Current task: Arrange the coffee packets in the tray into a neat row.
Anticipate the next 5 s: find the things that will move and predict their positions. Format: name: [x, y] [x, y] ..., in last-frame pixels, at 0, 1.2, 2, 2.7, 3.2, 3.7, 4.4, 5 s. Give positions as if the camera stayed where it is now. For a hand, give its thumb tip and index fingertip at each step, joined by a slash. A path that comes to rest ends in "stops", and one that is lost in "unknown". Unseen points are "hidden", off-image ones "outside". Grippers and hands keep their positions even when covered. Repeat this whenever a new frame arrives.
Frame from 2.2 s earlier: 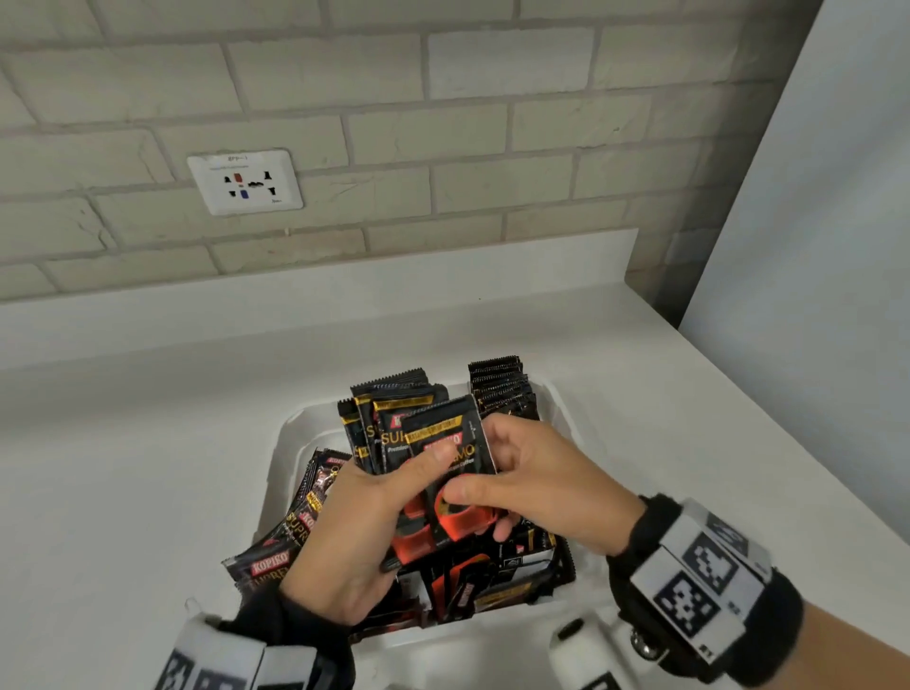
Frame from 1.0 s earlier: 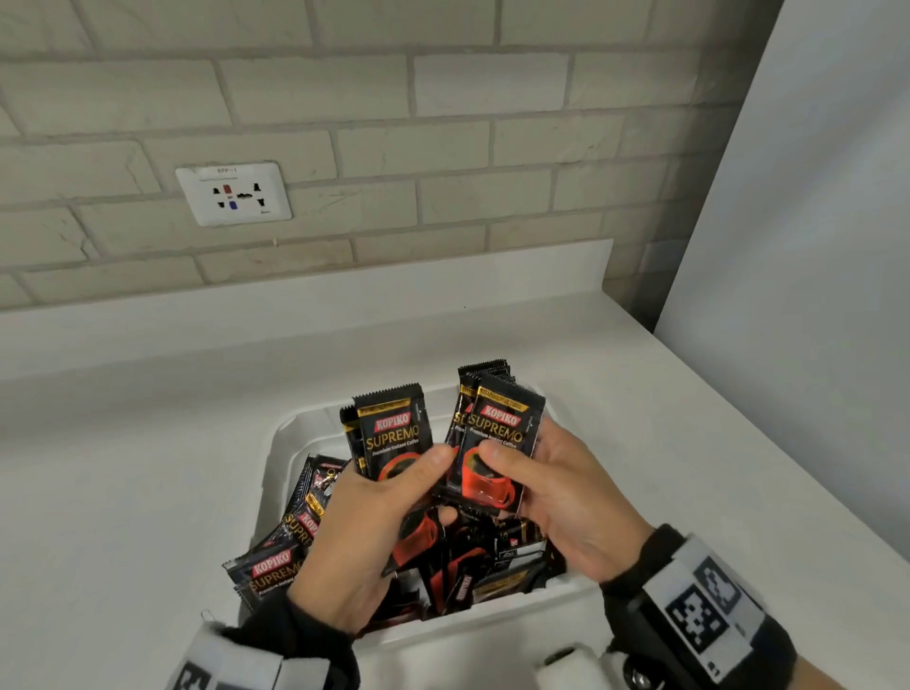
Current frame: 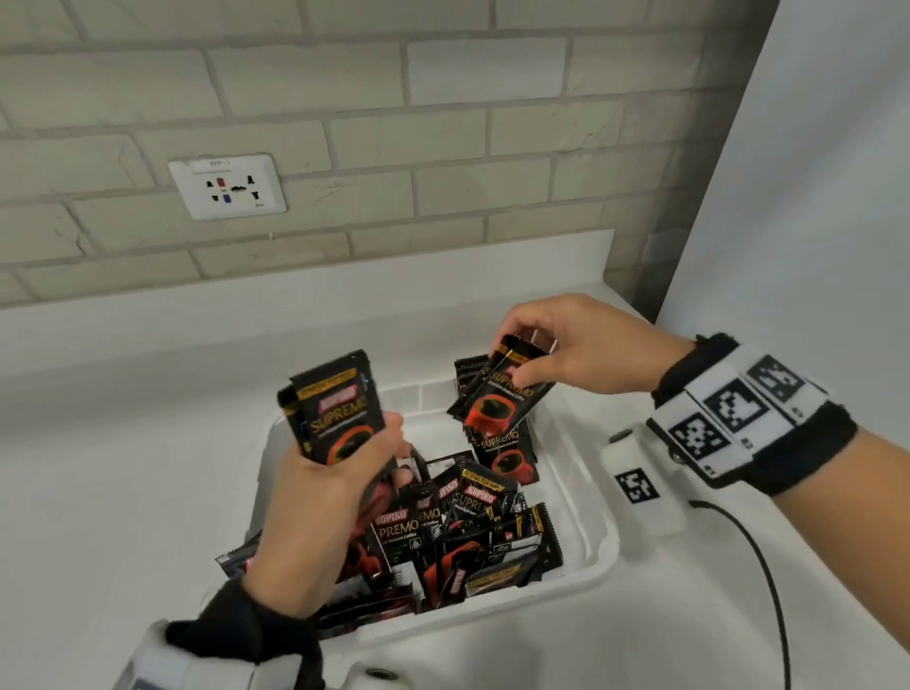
stack of black coffee packets: [338, 424] [341, 453] [386, 477] [409, 472] [428, 451] [381, 433] [456, 464] [472, 421]
few black coffee packets: [500, 390] [501, 437] [507, 455] hidden hidden hidden hidden hidden
left hand: [402, 428]/[396, 412] [358, 427]/[391, 427] [389, 425]/[414, 408] [422, 427]/[440, 436] [468, 470]/[449, 430] [435, 438]/[432, 421] [466, 439]/[488, 434] [505, 428]/[507, 449]
right hand: [507, 377]/[487, 358] [485, 396]/[475, 370] [492, 375]/[499, 356] [428, 484]/[437, 453] [473, 445]/[486, 411] [496, 427]/[510, 404] [456, 419]/[483, 404] [467, 432]/[399, 360]

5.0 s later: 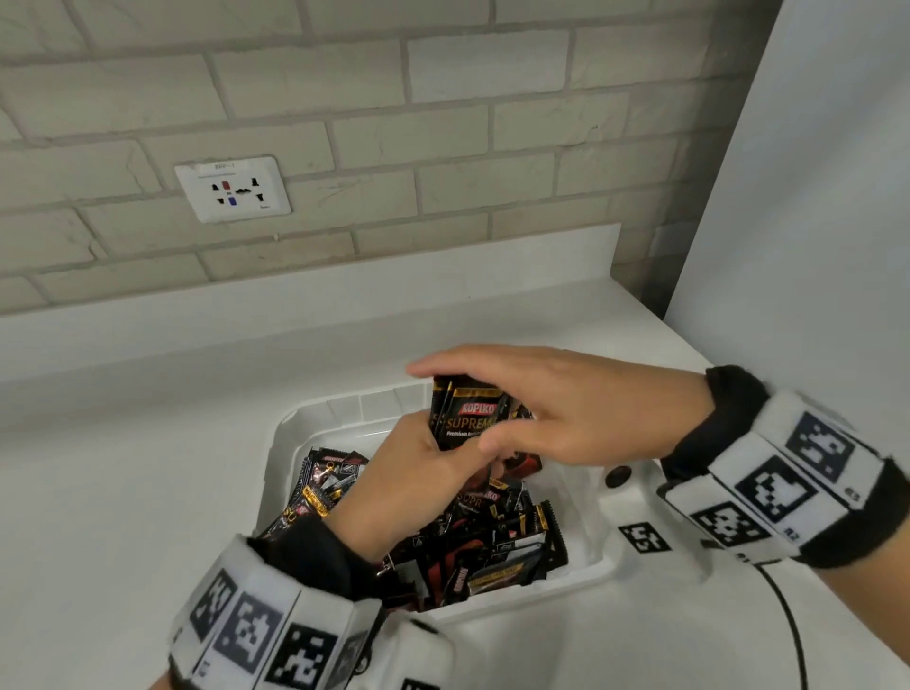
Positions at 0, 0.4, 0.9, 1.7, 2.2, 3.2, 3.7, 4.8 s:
stack of black coffee packets: [473, 420] [522, 402] [512, 445] [514, 441] [515, 440] [515, 440] hidden hidden
bunch of black coffee packets: hidden hidden hidden hidden [499, 564] [480, 550] [496, 430] [437, 503]
left hand: [506, 426]/[509, 447] [497, 404]/[481, 355] [508, 514]/[512, 468] [507, 508]/[520, 440] [314, 610]/[337, 499] [305, 592]/[295, 497] [376, 493]/[347, 419] [442, 492]/[427, 441]
right hand: [467, 431]/[398, 360] [519, 377]/[486, 364] [507, 407]/[476, 407] [491, 404]/[471, 370] [505, 550]/[483, 463] [474, 554]/[459, 522] [511, 414]/[488, 389] [514, 434]/[509, 413]

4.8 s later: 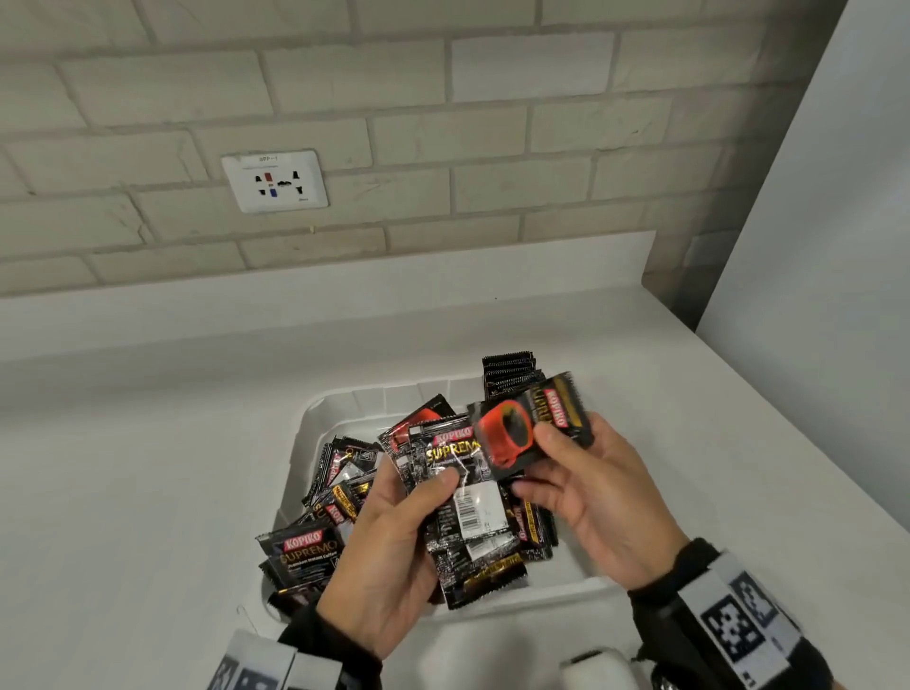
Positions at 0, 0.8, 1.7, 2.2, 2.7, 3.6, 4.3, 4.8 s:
bunch of black coffee packets: [458, 498] [449, 484] [434, 476] [437, 489] [439, 491] hidden [452, 495] [443, 462]
few black coffee packets: [529, 424] [506, 491] [452, 484] [484, 491] [503, 498] [515, 463] [493, 465] [499, 463]
left hand: [464, 486]/[451, 436] [462, 466]/[475, 435] [430, 455]/[467, 451] [456, 475]/[460, 452] [466, 482]/[461, 440] unknown
right hand: [539, 435]/[534, 414] [502, 488]/[492, 459] [464, 543]/[457, 519] [478, 456]/[496, 476] [475, 465]/[495, 454] [525, 437]/[502, 431] [496, 433]/[497, 418] [491, 441]/[470, 405]

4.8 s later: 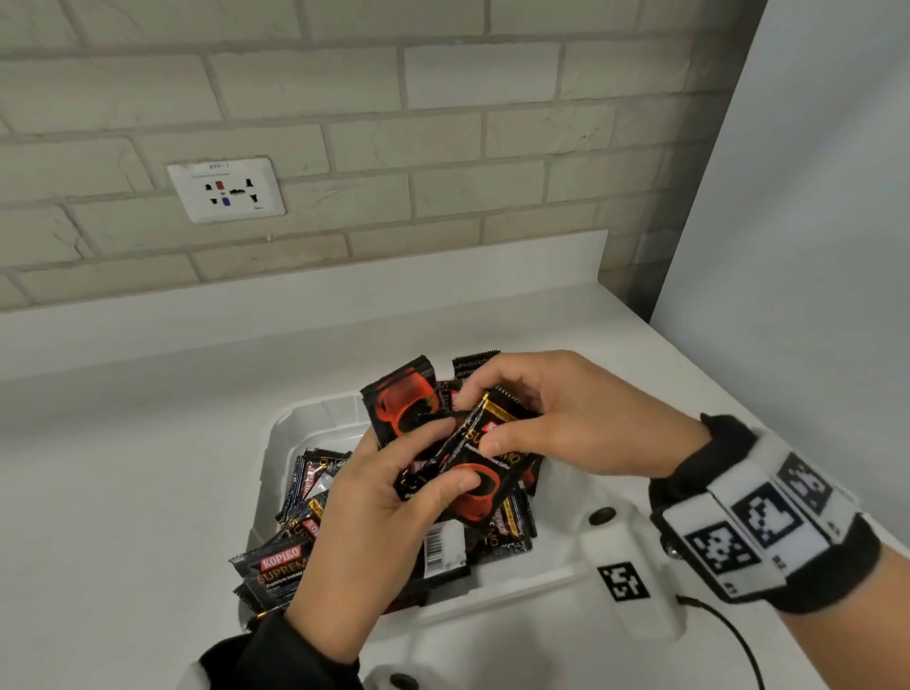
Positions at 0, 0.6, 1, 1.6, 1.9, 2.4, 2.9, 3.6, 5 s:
bunch of black coffee packets: [422, 462] [352, 467] [346, 467] [354, 473] [407, 458] [393, 458] [382, 488] [406, 530] [281, 427]
few black coffee packets: [481, 455] [519, 451] [508, 452] [519, 429] stops
few black coffee packets: hidden hidden hidden hidden hidden [459, 495] [483, 505] [489, 433] [410, 343]
left hand: [482, 475]/[465, 417] [386, 454]/[372, 410] [382, 453]/[365, 410] [371, 452]/[370, 414] [419, 444]/[419, 391] [417, 448]/[413, 395] [392, 437]/[409, 423] [426, 480]/[441, 469] [292, 414]/[281, 372]
right hand: [468, 438]/[446, 404] [509, 441]/[490, 427] [504, 440]/[483, 435] [524, 393]/[523, 381] [418, 515]/[442, 447] [439, 512]/[434, 449] [488, 511]/[447, 458] [499, 391]/[488, 366] [415, 332]/[393, 297]

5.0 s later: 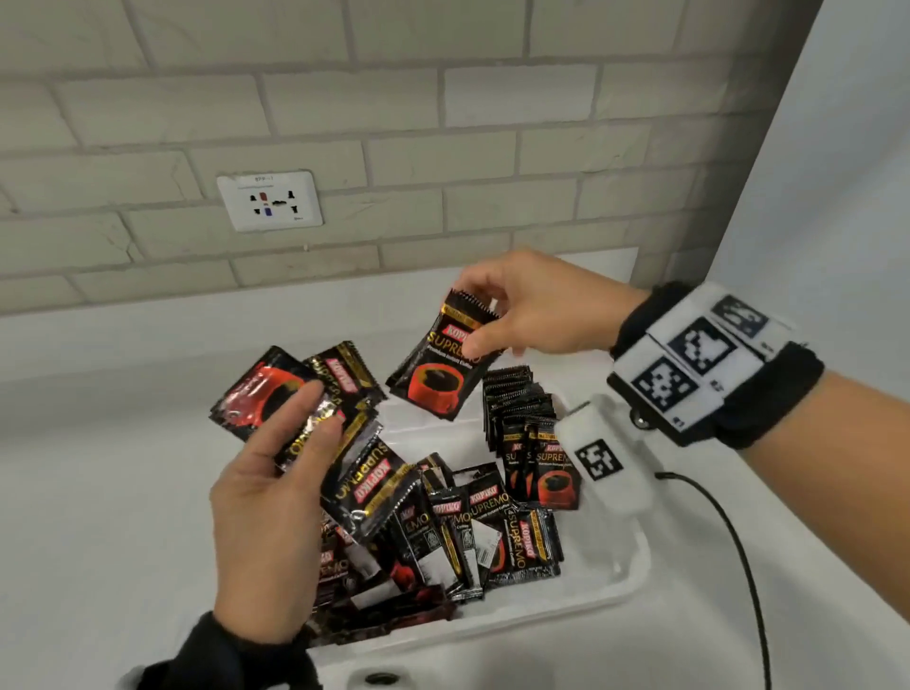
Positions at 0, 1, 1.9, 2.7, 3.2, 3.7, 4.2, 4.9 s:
bunch of black coffee packets: [324, 434] [282, 418] [388, 440] [462, 503] [451, 485] [441, 494] [411, 504] [410, 504]
few black coffee packets: [446, 356] [439, 411] [443, 398] stops
few black coffee packets: hidden hidden hidden [529, 432] [567, 425] [520, 461] [505, 497] [480, 468]
left hand: [335, 422]/[326, 380] [302, 447]/[291, 381] [391, 436]/[374, 368] [462, 461]/[427, 387] [459, 471]/[441, 426] [460, 466]/[456, 435] [419, 491]/[440, 458] [462, 481]/[442, 448]
right hand: [453, 346]/[433, 311] [436, 382]/[430, 374] [459, 357]/[453, 328] [522, 479]/[524, 462] [545, 458]/[542, 439] [501, 502]/[504, 474] [531, 500]/[526, 487] [495, 480]/[503, 478]

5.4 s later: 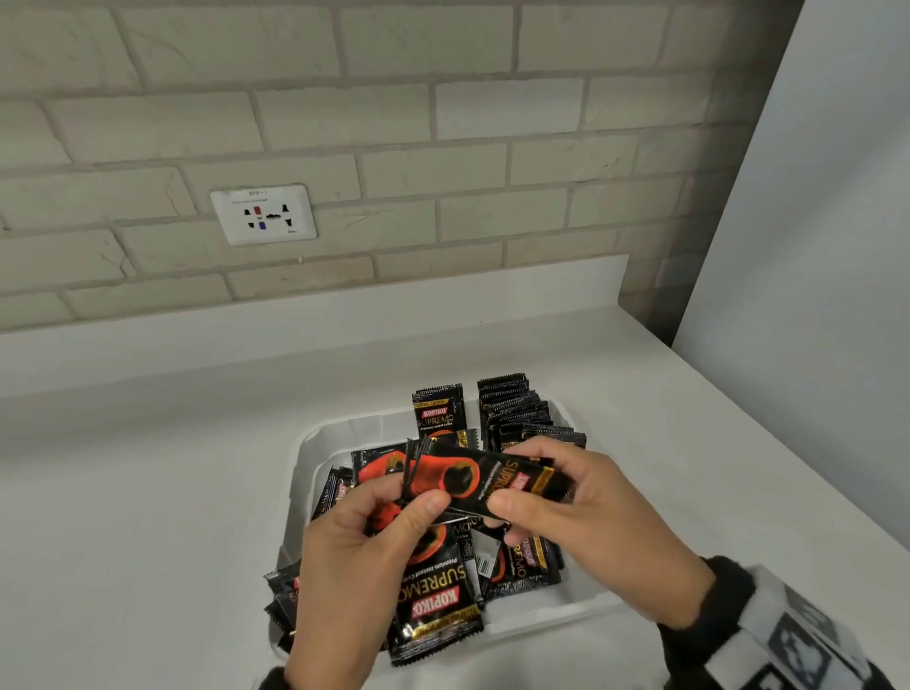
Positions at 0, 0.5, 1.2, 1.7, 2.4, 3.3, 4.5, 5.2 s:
bunch of black coffee packets: [419, 555] [284, 470] [283, 483] [298, 481] [392, 466] [448, 452] [441, 428] [442, 432]
few black coffee packets: [483, 479] [431, 363] [425, 433] [434, 423] hidden [443, 389] hidden hidden
left hand: [442, 508]/[443, 487] [270, 439]/[282, 415] [268, 449]/[276, 432] [283, 446]/[290, 427] [390, 449]/[327, 351] [410, 423]/[406, 393] [334, 454]/[318, 411] [414, 426]/[390, 373]
right hand: [481, 502]/[480, 482] [439, 358]/[430, 336] [429, 402]/[432, 405] [437, 386]/[424, 375] [406, 411]/[405, 390] [461, 468]/[468, 446] [426, 393]/[408, 384] [430, 410]/[423, 381]

